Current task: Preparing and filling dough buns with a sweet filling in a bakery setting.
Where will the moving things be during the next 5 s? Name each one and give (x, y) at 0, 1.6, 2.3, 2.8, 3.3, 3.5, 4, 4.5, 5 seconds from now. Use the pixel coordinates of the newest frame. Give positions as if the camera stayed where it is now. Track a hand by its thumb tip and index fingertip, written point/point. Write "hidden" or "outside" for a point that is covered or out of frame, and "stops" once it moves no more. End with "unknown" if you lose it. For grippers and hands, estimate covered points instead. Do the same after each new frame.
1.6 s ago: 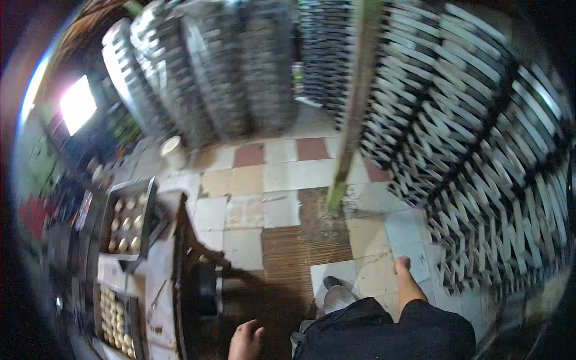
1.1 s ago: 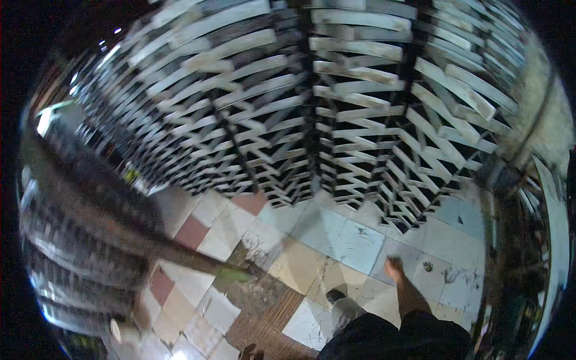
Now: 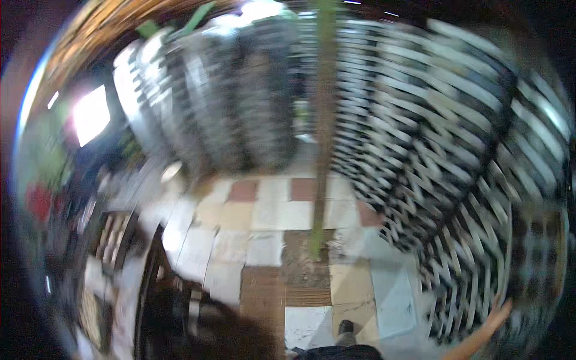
square metal baking tray with dark round marks: (536, 256) (125, 237) (114, 235) stops
metal spoon: hidden (134, 302) (140, 305) (108, 335) outside hidden outside hidden (127, 343)
pale dough ball: hidden (123, 340) (134, 339) outside outside hidden hidden hidden outside
left hand: (250, 326)/(248, 326) (125, 337)/(124, 339) (126, 337)/(129, 333) (119, 358)/(121, 359) outside unknown
right hand: (511, 302)/(508, 297) (137, 220)/(141, 219) (147, 300)/(145, 298) (109, 331)/(107, 333) outside unknown

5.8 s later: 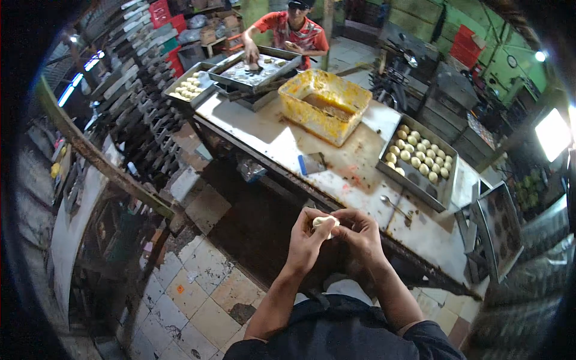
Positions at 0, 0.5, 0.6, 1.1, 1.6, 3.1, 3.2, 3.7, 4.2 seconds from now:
metal spoon: (394, 206) (394, 206) (394, 206) (394, 206) (394, 206) (384, 198) (379, 177) (324, 118) (331, 106)
pale dough ball: (325, 225) (386, 261) (399, 267) (430, 263) (437, 262) (484, 213) stops
pale dough ball: (400, 172) (400, 172) (400, 172) (400, 172) (399, 172) (327, 189) (311, 174) (271, 142) (293, 124)
left hand: (331, 222)/(328, 216) (395, 249)/(394, 254) (414, 255)/(415, 254) (426, 241)/(427, 233) (401, 179)/(399, 171) (323, 182)/(325, 185) (309, 168)/(312, 171) (271, 140)/(273, 142) (293, 124)/(297, 128)
right hand: (335, 230)/(336, 219) (398, 250)/(395, 246) (409, 256)/(401, 254) (431, 253)/(434, 250) (435, 255)/(439, 255) (385, 203)/(387, 201) (381, 181)/(382, 178) (331, 122)/(332, 123) (339, 108)/(338, 110)

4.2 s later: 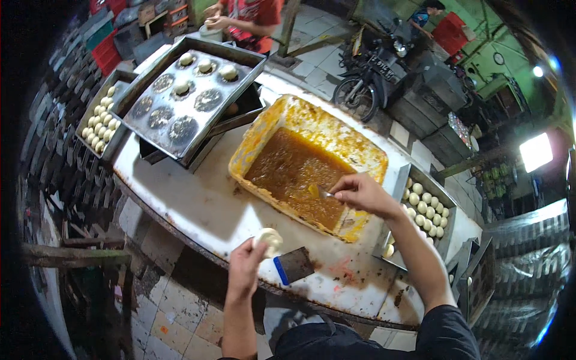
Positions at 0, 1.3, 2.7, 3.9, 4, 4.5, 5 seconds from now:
metal spoon: (328, 194) (390, 287) stops
pale dough ball: (267, 241) outside outside (468, 301) stops
left hand: (266, 241)/(273, 238) outside outside (422, 243)/(422, 235) (427, 250)/(425, 244) outside unknown
right hand: (340, 198)/(337, 196) outside outside/(437, 359) (465, 301)/(471, 297) (465, 310)/(473, 306) outside/(397, 359) outside

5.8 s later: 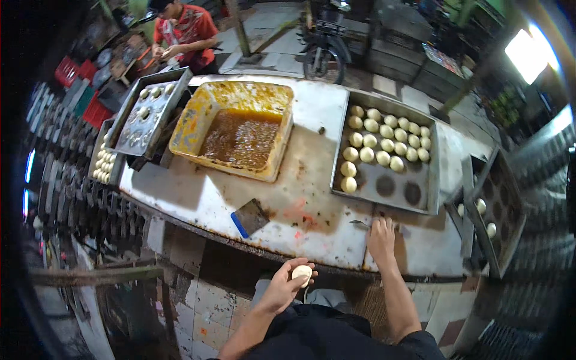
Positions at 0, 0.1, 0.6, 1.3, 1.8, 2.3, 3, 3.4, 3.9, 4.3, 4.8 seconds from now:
metal spoon: (365, 225) (354, 220) (238, 168) (235, 138) (282, 182) (359, 233) (372, 238) stops
pale dough ball: (302, 274) (296, 266) (210, 206) (167, 197) (275, 187) (317, 228) (259, 359) outside (420, 346) (451, 333) (495, 263)
left hand: (305, 275)/(305, 261) (301, 266)/(300, 253) (206, 206)/(217, 203) (168, 195)/(176, 195) (280, 186)/(287, 185) (306, 222)/(313, 209) (255, 348)/(258, 337) outside (422, 344)/(421, 337) (462, 328)/(454, 328) (489, 269)/(495, 249)
right hand: (372, 227)/(374, 222) (355, 227)/(357, 224) (251, 175)/(247, 169) (243, 136)/(245, 135) (288, 189)/(291, 185) (363, 238)/(365, 238) outside/(268, 358) outside (422, 347)/(423, 343) (454, 326)/(459, 319) (495, 268)/(501, 259)

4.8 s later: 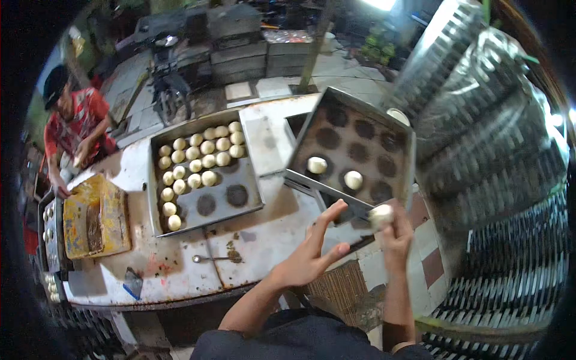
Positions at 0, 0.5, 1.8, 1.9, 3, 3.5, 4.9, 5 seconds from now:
metal spoon: (213, 259) (213, 259) (213, 259) (213, 259) (213, 259) (213, 259) (107, 224) (108, 217)
pale dough ball: (382, 216) (392, 192) stops
pale dough ball: (209, 178) (213, 175) (144, 283) (143, 280) (174, 299) (241, 273) (94, 296) (90, 287)
left hand: (344, 240)/(344, 209) (217, 177)/(211, 172) (145, 268)/(153, 267) (140, 265)/(149, 265) (159, 290)/(160, 282) (240, 260)/(247, 260) (98, 295)/(102, 292) (95, 286)/(100, 282)
right hand: (384, 221)/(389, 206) (379, 238)/(382, 229) (297, 301)/(297, 297) (303, 296)/(302, 292) (383, 193)/(386, 181) (236, 266)/(231, 255) (108, 219)/(109, 216) (107, 214)/(108, 211)

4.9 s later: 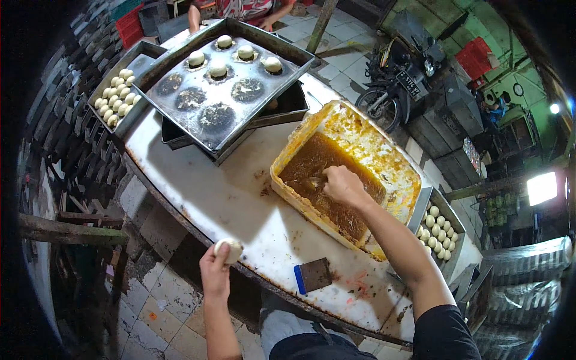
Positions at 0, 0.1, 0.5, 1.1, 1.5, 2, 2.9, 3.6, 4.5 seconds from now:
metal spoon: (320, 183) (333, 180) (378, 242) (388, 308) (389, 310) stops
pale dough ball: (229, 250) (246, 244) (342, 252) (381, 306) (349, 358) outside outside (457, 334) (475, 310)
pale dough ball: (428, 253) (428, 253) (428, 253) (428, 253) (428, 253) (428, 253) (428, 253) (428, 253) (417, 298)
left hand: (226, 244)/(232, 242) (245, 239)/(251, 236) (347, 259)/(348, 252) (377, 307)/(384, 299) outside/(353, 354) outside outside (472, 339)/(477, 325) (420, 297)/(419, 293)
right hand: (332, 184)/(329, 178) (340, 181)/(336, 174) (385, 248)/(379, 244) (389, 312)/(390, 310) (373, 332)/(379, 319) outside outside (463, 338)/(463, 330) (441, 347)/(440, 341)

